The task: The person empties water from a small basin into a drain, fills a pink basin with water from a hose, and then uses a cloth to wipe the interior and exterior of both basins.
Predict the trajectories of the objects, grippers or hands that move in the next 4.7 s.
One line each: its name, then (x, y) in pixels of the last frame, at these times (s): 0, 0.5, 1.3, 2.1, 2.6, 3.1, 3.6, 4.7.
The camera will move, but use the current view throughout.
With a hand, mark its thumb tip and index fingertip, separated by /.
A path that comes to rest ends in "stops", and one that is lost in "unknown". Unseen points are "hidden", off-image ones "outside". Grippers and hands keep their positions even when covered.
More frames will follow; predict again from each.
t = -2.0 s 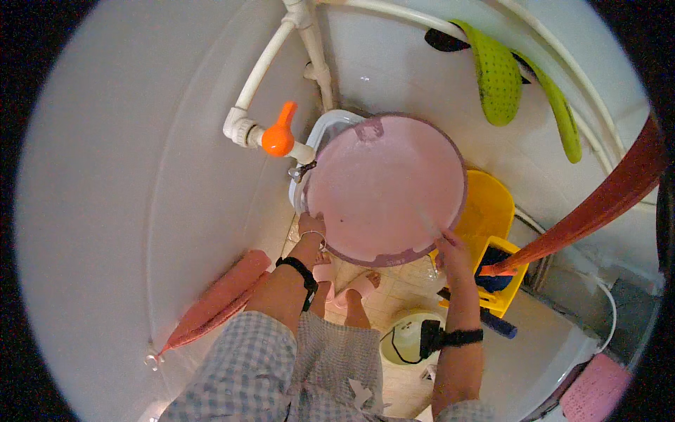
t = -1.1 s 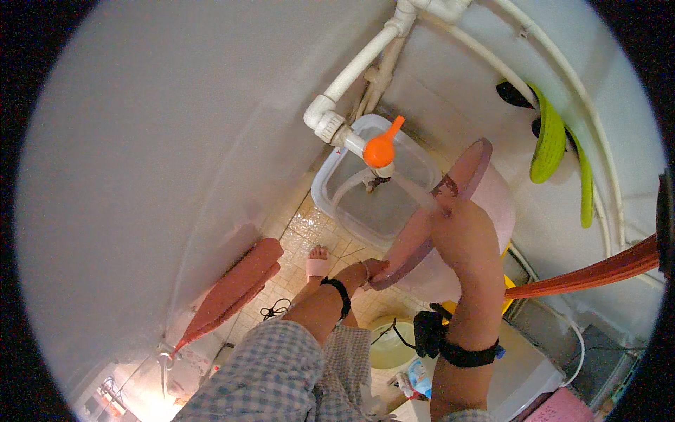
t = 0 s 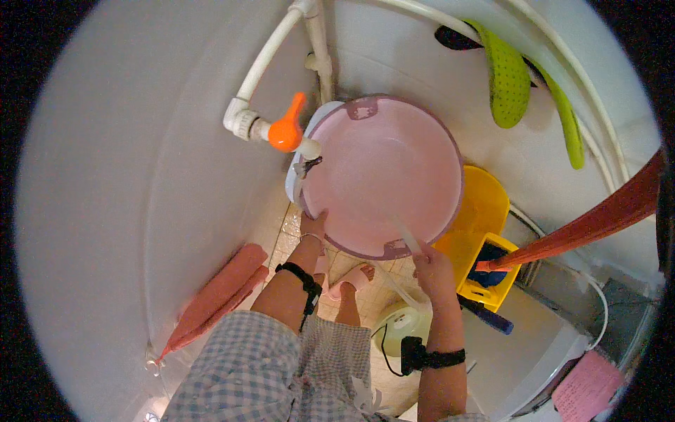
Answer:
pink plastic basin: (381, 177) (378, 174) (382, 160) (397, 165) (381, 164) (380, 165) (367, 174) (395, 171)
translucent water hose: (411, 243) (430, 277) (431, 224) (438, 269) (430, 235) (424, 209) (445, 242) (422, 288)
left hand: (327, 213)/(312, 207) (387, 260)/(391, 236) (338, 214)/(342, 205) (386, 214)/(386, 204) (356, 236)/(355, 216) (323, 235)/(325, 227) (314, 247)/(316, 237) (360, 242)/(369, 235)
right hand: (419, 254)/(420, 240) (438, 308)/(440, 294) (451, 258)/(452, 239) (443, 296)/(443, 280) (452, 279)/(453, 255) (453, 258)/(453, 227) (461, 278)/(462, 264) (427, 310)/(428, 298)

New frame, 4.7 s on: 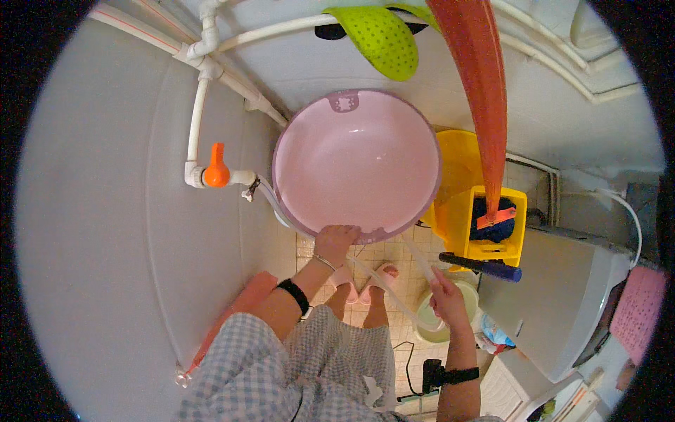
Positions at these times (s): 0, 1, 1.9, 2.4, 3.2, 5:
pink plastic basin: (356, 166) (342, 175) (348, 179) (349, 177) (358, 176) (345, 172)
translucent water hose: (422, 264) (392, 229) (391, 210) (390, 201) (410, 247) (351, 251)
orange tap handle: (216, 172) (216, 172) (235, 152) (229, 175) stops
left hand: (349, 240)/(356, 231) (316, 225)/(314, 219) (237, 154)/(238, 144) (324, 239)/(312, 216) (370, 251)/(365, 233) (321, 218)/(324, 220)
right hand: (433, 284)/(432, 271) (401, 238)/(400, 230) (395, 218)/(395, 212) (397, 210)/(397, 206) (413, 271)/(415, 256) (396, 258)/(395, 254)

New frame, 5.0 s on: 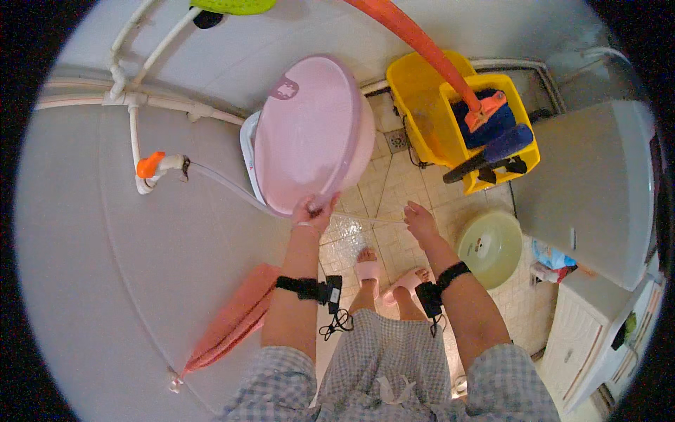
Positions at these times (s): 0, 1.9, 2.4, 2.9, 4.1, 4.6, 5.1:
pink plastic basin: (312, 137) (503, 296) (503, 290) (438, 272) (360, 251) (379, 313) (396, 292)
translucent water hose: (353, 219) (329, 205) stops
salmon-pink cloth: (234, 316) (234, 316) (234, 316) (234, 316) (225, 330) (223, 350) (529, 329)
left hand: (305, 194)/(311, 195) (455, 311)/(452, 312) (448, 322)/(449, 317) (432, 313)/(427, 299) (368, 299)/(360, 292) (361, 300)/(355, 293) (378, 312)/(375, 307)
right hand: (405, 209)/(405, 206) (543, 281)/(540, 282) (525, 273)/(526, 270) (443, 290)/(450, 275) (202, 365)/(203, 351) (190, 389)/(188, 374) (569, 366)/(570, 330)

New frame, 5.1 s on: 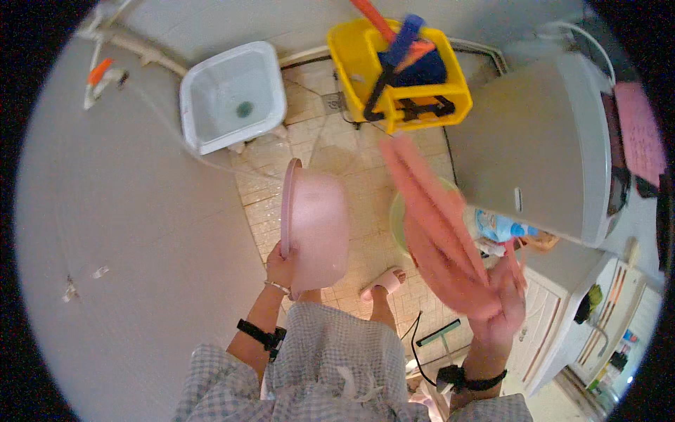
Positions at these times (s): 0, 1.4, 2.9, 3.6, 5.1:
pink plastic basin: (315, 228) (344, 212) (345, 208) (339, 214) (354, 209)
salmon-pink cloth: (443, 237) (396, 220) (341, 202) (321, 221) (326, 236)
left hand: (296, 246)/(295, 243) (308, 244)/(305, 238) (316, 229)/(313, 218) (297, 242)/(295, 232) (305, 223)/(306, 230)
right hand: (502, 279)/(497, 244) (398, 222)/(399, 212) (336, 212)/(339, 202) (328, 231)/(328, 216) (329, 239)/(331, 227)

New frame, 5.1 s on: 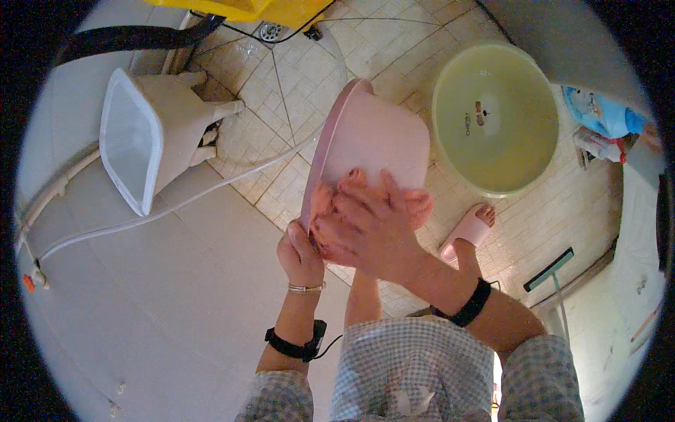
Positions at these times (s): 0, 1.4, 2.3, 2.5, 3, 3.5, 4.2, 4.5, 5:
pink plastic basin: (369, 158) (352, 210) (338, 233) (319, 240) (331, 225) (357, 195) (346, 223) (344, 230) (339, 225)
salmon-pink cloth: (359, 206) (396, 164) (344, 226) (340, 214) (383, 175) (368, 213) (355, 175) (340, 219) (409, 166)
left hand: (291, 225)/(309, 225) (268, 242)/(289, 244) (284, 200)/(281, 228) (259, 221)/(262, 244) (247, 234)/(257, 256) (275, 242)/(283, 264) (312, 219)/(304, 210) (307, 235)/(297, 233) (257, 239)/(264, 248)
right hand: (334, 239)/(328, 220) (393, 153)/(387, 138) (324, 248)/(328, 213) (342, 210)/(346, 186) (389, 177)/(392, 160) (367, 219)/(361, 191) (360, 182)/(369, 153) (337, 220)/(343, 188) (389, 156)/(385, 141)

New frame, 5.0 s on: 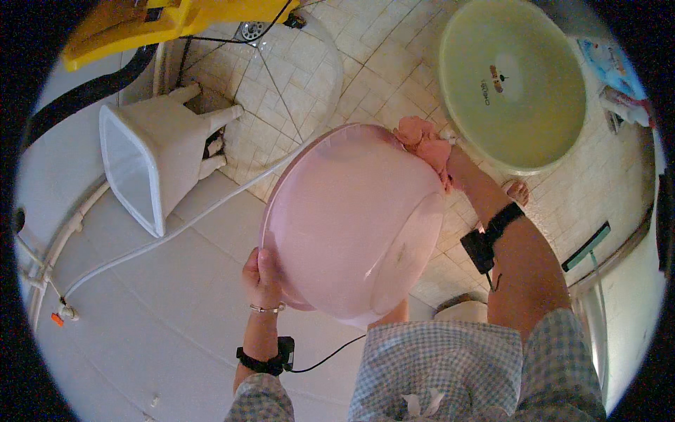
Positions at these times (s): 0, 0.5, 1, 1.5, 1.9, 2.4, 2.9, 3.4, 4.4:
pink plastic basin: (351, 224) (352, 205) (356, 204) (359, 209) (359, 208) (361, 204) (358, 209) (365, 219) (357, 197)
salmon-pink cloth: (425, 148) (341, 218) (371, 128) (430, 184) (355, 187) (435, 208) (355, 149) (457, 203) (509, 84)
left hand: (263, 250)/(274, 257) (265, 245)/(275, 238) (268, 236)/(279, 226) (270, 245)/(286, 236) (269, 244)/(280, 234) (269, 233)/(281, 226) (271, 249)/(278, 236) (274, 258)/(282, 243) (263, 252)/(274, 237)
right hand: (400, 138)/(393, 122) (355, 263)/(332, 221) (374, 128)/(374, 113) (437, 192)/(442, 174) (372, 204)/(366, 173) (437, 229)/(448, 201) (369, 134)/(364, 124) (463, 186)/(458, 183) (504, 102)/(507, 82)

